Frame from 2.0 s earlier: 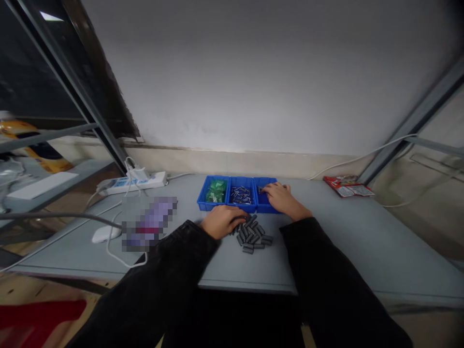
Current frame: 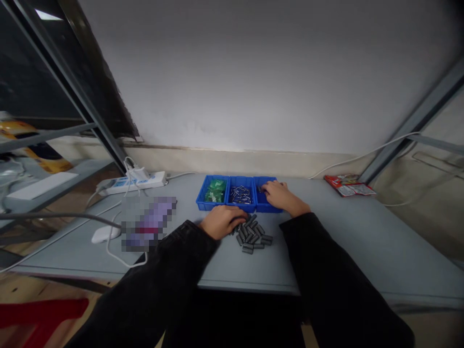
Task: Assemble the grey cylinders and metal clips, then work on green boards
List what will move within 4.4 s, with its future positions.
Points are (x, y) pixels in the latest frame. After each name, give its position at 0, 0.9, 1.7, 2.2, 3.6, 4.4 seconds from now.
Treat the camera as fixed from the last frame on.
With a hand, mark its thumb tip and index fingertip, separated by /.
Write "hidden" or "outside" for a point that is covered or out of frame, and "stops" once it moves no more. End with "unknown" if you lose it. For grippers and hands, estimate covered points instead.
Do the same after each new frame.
grey cylinder: hidden hidden hidden (237, 219) (231, 209) (234, 201)
left hand: (246, 220)/(248, 220) (245, 220)/(247, 220) (244, 228)/(242, 221) (246, 228)/(243, 222) (241, 211)/(235, 207) (240, 206)/(236, 198)
right hand: (268, 193)/(261, 193) (264, 191)/(261, 191) (250, 192)/(245, 194) (249, 193)/(245, 195) (234, 211)/(239, 216) (237, 201)/(237, 200)

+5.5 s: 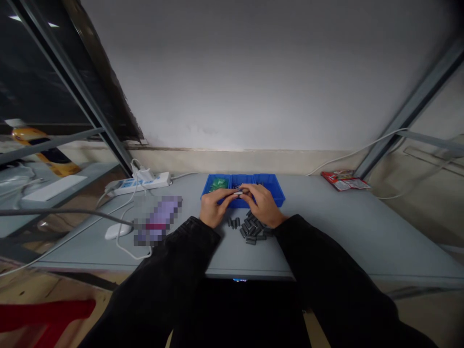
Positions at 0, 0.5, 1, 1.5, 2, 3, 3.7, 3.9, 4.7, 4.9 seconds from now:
grey cylinder: (239, 193) (239, 195) (237, 196) (237, 196) (237, 196) (238, 194) (272, 171) (276, 178) hidden hidden
left hand: (237, 196)/(239, 193) (239, 197)/(240, 194) (238, 197)/(239, 194) (238, 197)/(239, 194) (238, 197)/(239, 194) (238, 196)/(239, 193) (238, 196)/(239, 194) (244, 206)/(247, 204) (246, 212)/(249, 210) (245, 214)/(252, 210)
right hand: (242, 195)/(239, 192) (244, 194)/(242, 200) (242, 195)/(240, 199) (242, 195)/(239, 198) (242, 195)/(240, 200) (241, 197)/(238, 195) (271, 172)/(269, 170) (273, 177)/(272, 177) (264, 180)/(259, 181) (258, 182)/(254, 183)

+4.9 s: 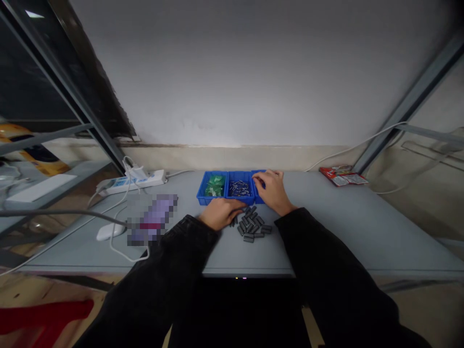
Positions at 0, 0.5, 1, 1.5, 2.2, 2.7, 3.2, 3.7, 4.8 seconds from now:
left hand: (242, 212)/(249, 207) (244, 213)/(252, 210) (238, 197)/(236, 190) (238, 196)/(235, 195) (236, 194)/(234, 189) stops
right hand: (256, 178)/(251, 180) (253, 180)/(249, 181) (238, 194)/(238, 195) (238, 195)/(237, 193) stops

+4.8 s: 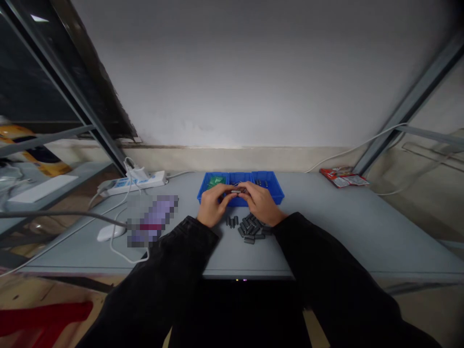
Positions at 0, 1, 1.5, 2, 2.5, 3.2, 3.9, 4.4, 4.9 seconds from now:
right hand: (240, 193)/(236, 191) (243, 191)/(238, 194) (241, 192)/(238, 194) (241, 194)/(237, 193) (240, 193)/(238, 197) (241, 193)/(241, 200) (240, 193)/(239, 197) stops

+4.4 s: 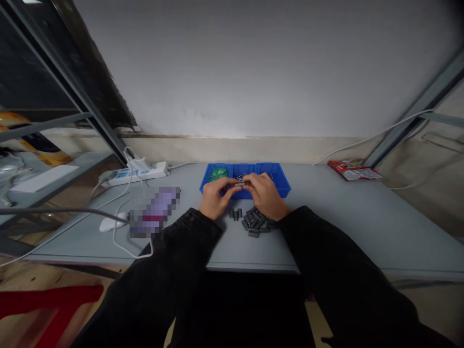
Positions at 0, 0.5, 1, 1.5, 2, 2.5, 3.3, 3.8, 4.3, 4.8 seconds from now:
grey cylinder: (239, 185) (239, 184) (240, 184) (241, 184) (241, 183) (249, 180) (261, 169) (261, 170) (271, 174) hidden
left hand: (241, 187)/(241, 183) (240, 186)/(240, 183) (239, 185)/(239, 183) (241, 187)/(240, 183) (238, 185)/(239, 183) (240, 187)/(240, 183) (249, 207)/(251, 202) (250, 214)/(251, 208) (252, 218)/(252, 211) (252, 218)/(252, 211)
right hand: (245, 185)/(241, 186) (244, 186)/(242, 185) (242, 188)/(240, 182) (244, 185)/(243, 190) (243, 186)/(241, 184) (250, 179)/(247, 181) (265, 171)/(262, 170) (264, 171)/(261, 170) (271, 172)/(270, 174) (278, 167)/(274, 166)

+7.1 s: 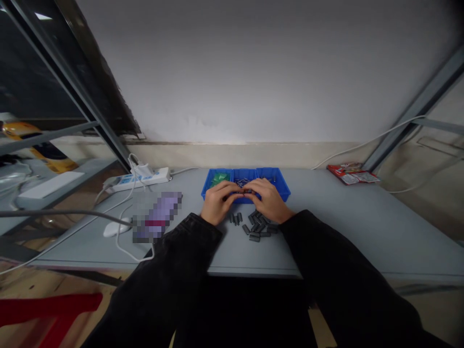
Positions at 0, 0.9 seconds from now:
grey cylinder: (243, 192) (239, 176)
left hand: (242, 194)/(243, 192) (241, 182)/(239, 180)
right hand: (245, 193)/(242, 193) (245, 177)/(238, 176)

